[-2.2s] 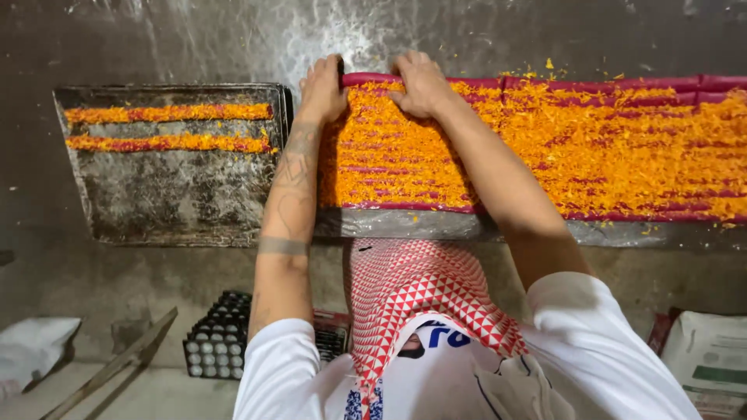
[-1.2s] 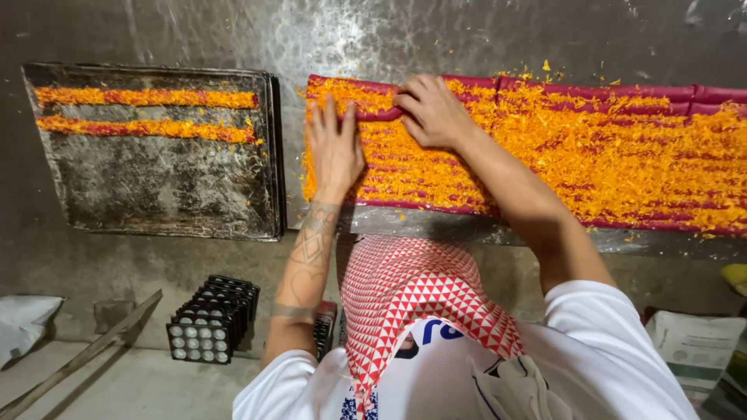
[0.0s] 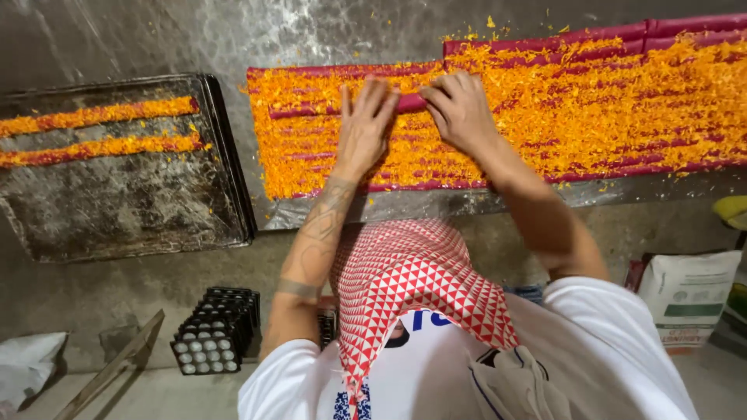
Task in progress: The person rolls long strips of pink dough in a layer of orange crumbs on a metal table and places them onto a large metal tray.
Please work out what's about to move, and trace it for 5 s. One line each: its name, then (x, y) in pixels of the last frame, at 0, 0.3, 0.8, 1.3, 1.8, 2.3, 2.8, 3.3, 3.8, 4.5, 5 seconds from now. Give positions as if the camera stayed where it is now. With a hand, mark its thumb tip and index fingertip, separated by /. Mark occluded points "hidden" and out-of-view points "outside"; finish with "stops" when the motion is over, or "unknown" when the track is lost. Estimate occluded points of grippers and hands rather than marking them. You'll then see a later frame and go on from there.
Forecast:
pink dough strip: (353, 107) (372, 109) (368, 148) (365, 117) (357, 112) (322, 130) (111, 187) (107, 181) (98, 187) (109, 184) (109, 184)
pink dough strip: (345, 70) (345, 70) (345, 70) (345, 70) (345, 70) (345, 70) (345, 70) (345, 70) (345, 70) (345, 70) (318, 84)
left hand: (379, 123)/(391, 90) (307, 131)/(315, 100) (316, 172)/(322, 138) (341, 146)/(341, 108) (311, 140)/(312, 114) (270, 156)/(277, 156) (43, 206)/(49, 201) (59, 213)/(34, 192) (36, 204)/(15, 189) outside outside
right hand: (431, 107)/(424, 88) (422, 146)/(410, 118) (406, 177)/(405, 150) (393, 154)/(397, 121) (409, 137)/(404, 119) (363, 142)/(377, 137) (120, 208)/(135, 197) (165, 200)/(153, 179) (131, 215)/(109, 197) (158, 168)/(138, 151) (250, 171)/(248, 153)

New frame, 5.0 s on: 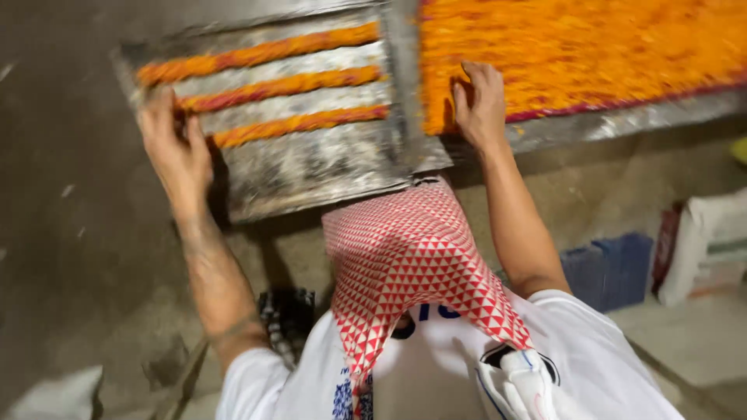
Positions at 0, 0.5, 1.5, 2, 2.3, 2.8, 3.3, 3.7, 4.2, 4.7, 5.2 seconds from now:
pink dough strip: outside outside outside (513, 11) (525, 20) (531, 44) (536, 60) (534, 61) (531, 48) (516, 31) (434, 107)
left hand: (199, 123)/(178, 94) (432, 15)/outside (495, 58)/(489, 14) (531, 35)/outside (549, 42)/(554, 4) (572, 28)/outside (561, 61)/(576, 28) (538, 62)/(540, 24) (519, 79)/(517, 44) (507, 41)/(508, 48) (410, 127)/(410, 132)
right hand: (457, 87)/(465, 63) (477, 17)/outside (518, 16)/outside (547, 23)/outside (575, 8)/outside (602, 10)/outside (626, 19)/(631, 1) (593, 77)/(605, 38) (597, 57)/(602, 19) (597, 25)/(584, 31) (507, 100)/(501, 106)

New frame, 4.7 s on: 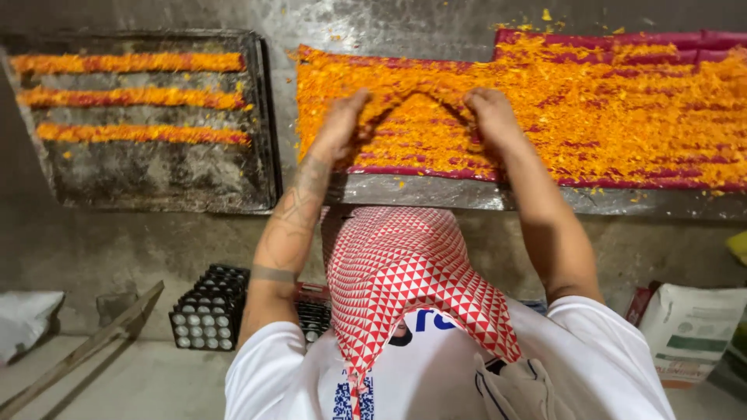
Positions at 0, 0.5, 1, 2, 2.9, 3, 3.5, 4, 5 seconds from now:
pink dough strip: (416, 83) (291, 148) (142, 161) stops
pink dough strip: (394, 61) (394, 61) (394, 61) (394, 61) (399, 60) (404, 57) (394, 81) (402, 92) (411, 104)
left hand: (368, 97)/(373, 103) (226, 166)/(233, 170) (70, 163)/(71, 163) (25, 176)/(30, 157) (304, 79)/(299, 46) (313, 62)/(308, 28) (334, 124)/(334, 101) (398, 122)/(389, 79) (425, 113)/(442, 81)
right hand: (470, 99)/(463, 101) (325, 161)/(329, 164) (168, 175)/(183, 163) (134, 176)/(114, 158) (336, 97)/(342, 63) (341, 76)/(342, 48) (375, 116)/(363, 86) (428, 101)/(417, 71) (484, 102)/(476, 80)

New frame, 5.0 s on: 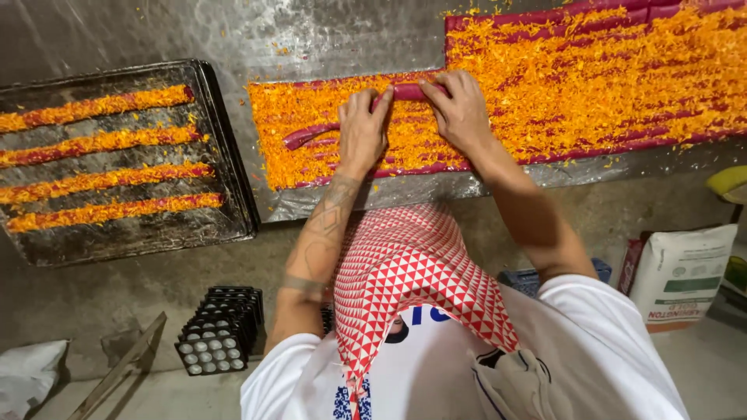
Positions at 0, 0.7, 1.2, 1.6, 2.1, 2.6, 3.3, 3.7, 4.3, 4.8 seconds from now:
pink dough strip: (105, 180) (105, 180) (105, 180) (105, 180) (105, 180) (105, 180) (105, 180) (105, 180) (105, 180) (86, 184)
pink dough strip: (116, 211) (116, 211) (116, 211) (116, 211) (116, 211) (116, 211) (116, 211) (116, 211) (116, 211) (96, 217)
pink dough strip: (366, 111) (372, 104) (364, 100) (288, 159) (78, 260) (95, 249) (83, 255) (80, 253) (89, 250) (110, 245)
large metal baking tray: (110, 165) (110, 165) (110, 165) (110, 165) (110, 165) (110, 165) (110, 165) (110, 165) (105, 180) (113, 166)
left hand: (380, 120)/(390, 87) (337, 132)/(331, 96) (312, 114)/(315, 102) (244, 180)/(254, 172) (44, 261)/(47, 251) (90, 255)/(83, 241) (7, 267)/(3, 255) (10, 271)/outside (27, 260)/(18, 255) (20, 261)/(28, 257)
right hand: (435, 103)/(422, 82) (415, 130)/(410, 96) (421, 105)/(416, 96) (341, 160)/(350, 153) (135, 257)/(146, 246) (178, 244)/(166, 235) (103, 267)/(83, 251) (94, 260)/(79, 249) (178, 245)/(161, 229) (203, 181)/(204, 167)

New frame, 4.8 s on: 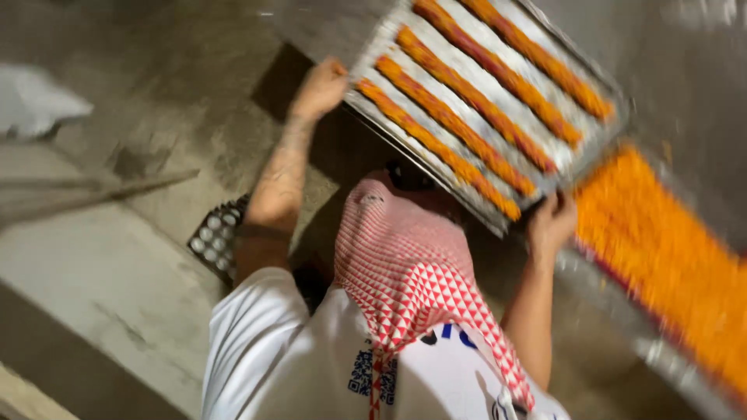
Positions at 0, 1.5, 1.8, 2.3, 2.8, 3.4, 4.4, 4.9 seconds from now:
pink dough strip: (475, 99) (465, 168) (495, 134) (394, 2) outside hidden hidden hidden
pink dough strip: (455, 125) (449, 192) (461, 155) (375, 45) (256, 35) hidden hidden hidden
pink dough strip: (438, 149) (440, 220) (441, 182) (358, 89) (239, 76) hidden hidden hidden
large metal baking tray: (483, 103) (464, 166) (493, 133) (394, 3) outside outside hidden hidden
left hand: (344, 75)/(343, 76) (348, 209)/(365, 197) (355, 151)/(376, 134) (324, 155)/(342, 100) (325, 159)/(332, 138) (168, 89)/(185, 83) (488, 276)/(497, 266) (719, 208)/(732, 189)
right hand: (554, 191)/(561, 183) (623, 237)/(615, 255) (638, 223)/(615, 214) (530, 66)/(520, 70) (393, 67)/(389, 56) (395, 293)/(402, 300) (508, 339)/(517, 335) (711, 315)/(736, 309)

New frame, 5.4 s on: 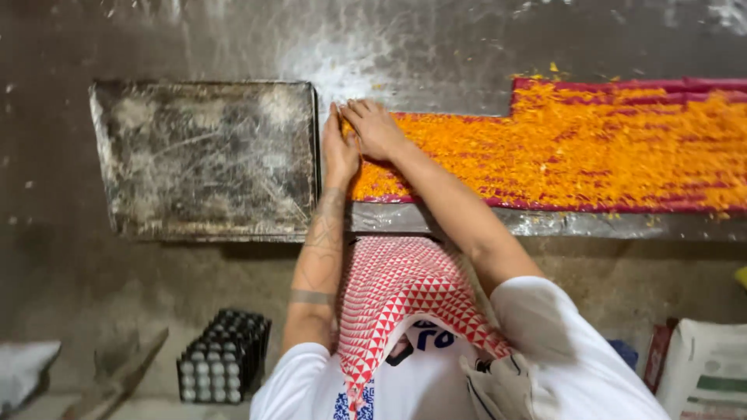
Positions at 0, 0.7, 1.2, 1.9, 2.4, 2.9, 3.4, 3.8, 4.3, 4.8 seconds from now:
pink dough strip: (426, 118) (418, 116) (427, 119) (425, 126) (437, 136) (447, 151) (459, 161) (466, 167) (466, 167) (452, 167)
left hand: (350, 133)/(331, 103) (350, 126)/(345, 120) (378, 135)/(378, 120) (392, 166)/(390, 141) (434, 166)/(427, 132) (456, 163)/(454, 132) (476, 170)/(475, 140) (483, 172)/(490, 142) (477, 174)/(487, 152) (401, 176)/(408, 149)
right hand: (351, 135)/(344, 105) (362, 122)/(359, 108) (398, 133)/(376, 106) (418, 143)/(406, 116) (451, 149)/(436, 124) (477, 152)/(463, 129) (501, 152)/(490, 127) (514, 153)/(505, 128) (521, 164)/(527, 150) (490, 195)/(492, 166)

